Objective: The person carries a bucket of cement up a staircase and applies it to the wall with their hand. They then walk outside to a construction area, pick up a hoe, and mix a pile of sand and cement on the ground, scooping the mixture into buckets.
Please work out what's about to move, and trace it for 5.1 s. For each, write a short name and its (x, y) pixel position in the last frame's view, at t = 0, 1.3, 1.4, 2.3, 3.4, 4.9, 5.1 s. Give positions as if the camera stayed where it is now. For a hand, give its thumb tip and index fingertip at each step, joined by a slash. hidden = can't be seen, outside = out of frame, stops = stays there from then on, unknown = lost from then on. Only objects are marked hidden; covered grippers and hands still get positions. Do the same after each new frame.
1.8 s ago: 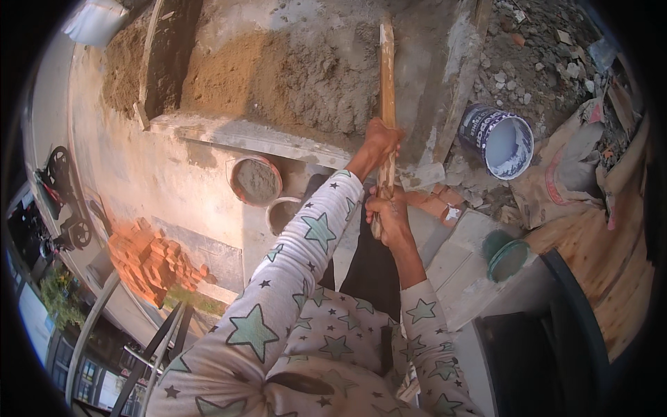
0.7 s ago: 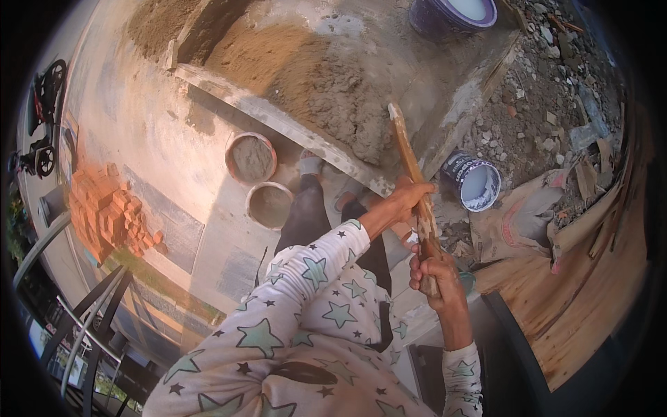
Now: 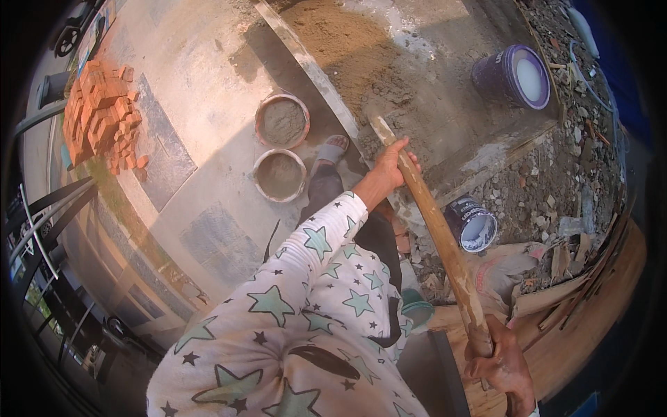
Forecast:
wooden-handled hoe: (420, 193) (307, 207) (306, 208) (316, 214) (454, 143) (445, 197) (465, 196)
left hand: (406, 137)/(403, 146) (293, 197)/(294, 200) (290, 198)/(291, 202) (305, 197)/(300, 198) (445, 173)/(440, 167) (449, 236)/(443, 234) (480, 224)/(472, 225)
right hand: (470, 370)/(472, 338) (422, 186)/(417, 183) (421, 187)/(416, 183) (433, 264)/(433, 254) (412, 187)/(414, 183) (429, 270)/(426, 258) (469, 283)/(460, 267)

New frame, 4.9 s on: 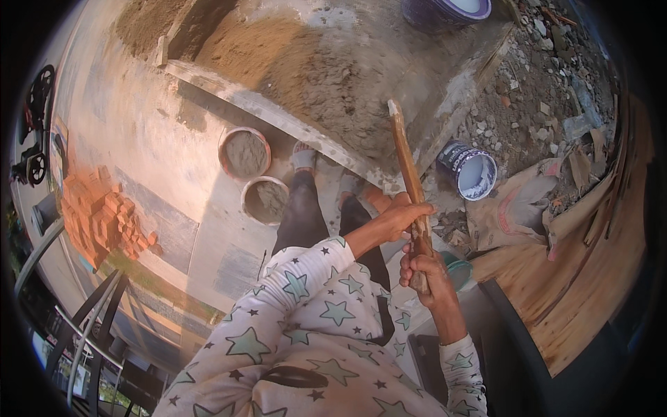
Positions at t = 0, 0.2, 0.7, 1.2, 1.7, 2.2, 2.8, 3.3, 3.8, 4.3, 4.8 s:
wooden-handled hoe: (409, 172) (426, 166) (365, 200) (293, 249) (293, 215) (302, 228) (310, 232) (298, 213) (290, 228) (298, 214) (299, 223)
left hand: (432, 210)/(427, 208) (457, 188)/(451, 190) (332, 133)/(337, 138) (255, 221)/(258, 225) (271, 218)/(270, 220) (281, 233)/(280, 234) (290, 236)/(289, 237) (278, 215)/(278, 217) (267, 237)/(268, 238) (276, 218)/(277, 219) (278, 227)/(278, 229)
right hand: (412, 262)/(408, 248) (455, 269)/(443, 250) (457, 380)/(461, 344) (442, 294)/(431, 273) (410, 151)/(401, 149) (408, 148)/(399, 148) (420, 161)/(413, 161) (401, 152)/(393, 151) (383, 151)/(373, 149) (397, 146)/(386, 143) (398, 156)/(391, 153)

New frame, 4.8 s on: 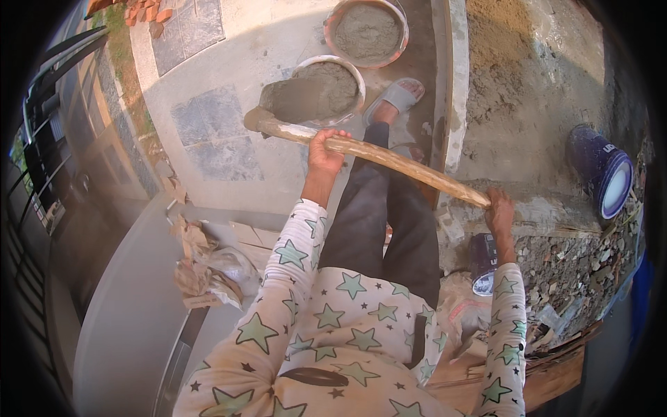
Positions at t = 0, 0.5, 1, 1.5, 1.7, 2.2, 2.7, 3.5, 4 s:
wooden-handled hoe: (356, 149) (385, 166) (514, 204) (520, 204) (507, 213) (484, 227) (514, 265) (502, 202) (524, 257)
left hand: (333, 130)/(330, 131) (392, 136)/(379, 125) (534, 219)/(534, 197) (497, 229)/(495, 216) (479, 226)/(478, 212) (457, 252)/(452, 246) (489, 290)/(476, 277) (471, 225)/(464, 212) (505, 294)/(498, 283)
right hand: (490, 204)/(489, 196) (455, 295)/(463, 285) (399, 325)/(408, 321) (467, 231)/(470, 228) (457, 234)/(459, 232) (425, 264)/(427, 259) (476, 323)/(475, 309) (457, 225)/(458, 222) (474, 340)/(474, 319)

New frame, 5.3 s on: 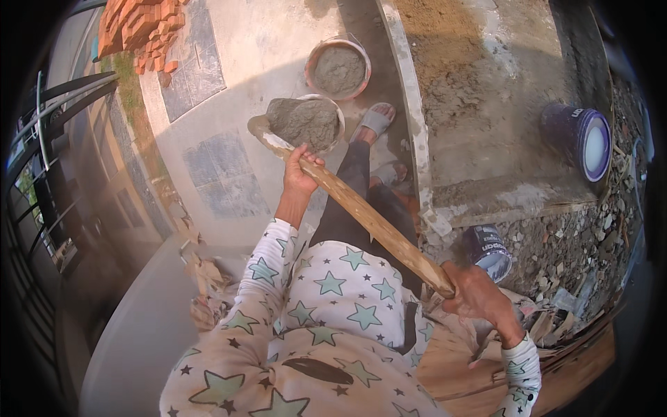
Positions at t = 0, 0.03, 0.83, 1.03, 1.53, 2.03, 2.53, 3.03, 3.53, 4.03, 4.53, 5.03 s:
wooden-handled hoe: (339, 191) (338, 190) (354, 157) (350, 161) (343, 170) (345, 162) (341, 152) (368, 112) (359, 115) (365, 118) (384, 157) (472, 180)
left hand: (305, 143)/(303, 151) (303, 147)/(300, 155) (339, 144)/(339, 145) (336, 148)/(335, 149) (321, 161)/(319, 162) (325, 152)/(324, 153) (323, 139)/(321, 140) (372, 109)/(365, 107) (365, 102)/(358, 98) (364, 102)/(361, 102) (428, 174)/(425, 162) (485, 184)/(481, 172)
right hand: (450, 302)/(453, 279) (450, 294)/(450, 271) (474, 183)/(470, 178) (473, 179)/(468, 174) (469, 182)/(465, 177) (475, 176)/(471, 172) (478, 184)/(472, 175) (483, 196)/(478, 186) (472, 197)/(471, 185) (459, 211)/(460, 201) (414, 280)/(421, 274) (393, 285)/(399, 281)

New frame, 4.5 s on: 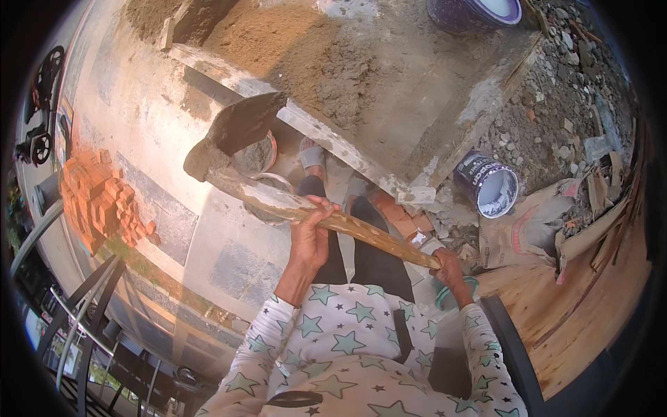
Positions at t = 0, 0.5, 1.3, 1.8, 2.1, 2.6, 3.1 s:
wooden-handled hoe: (307, 212) (400, 155) (403, 160) (394, 81) (375, 85) (378, 153) (390, 164)
left hand: (328, 209)/(319, 201) (413, 147)/(402, 139) (406, 193)/(399, 186) (402, 102)/(392, 97) (378, 105)/(374, 108) (380, 184)/(374, 186) (399, 161)/(393, 161)
right hand: (432, 270)/(434, 262) (409, 293)/(413, 285) (366, 245)/(371, 237) (362, 156)/(367, 150) (343, 158)/(349, 149) (346, 244)/(352, 234) (362, 269)/(366, 260)

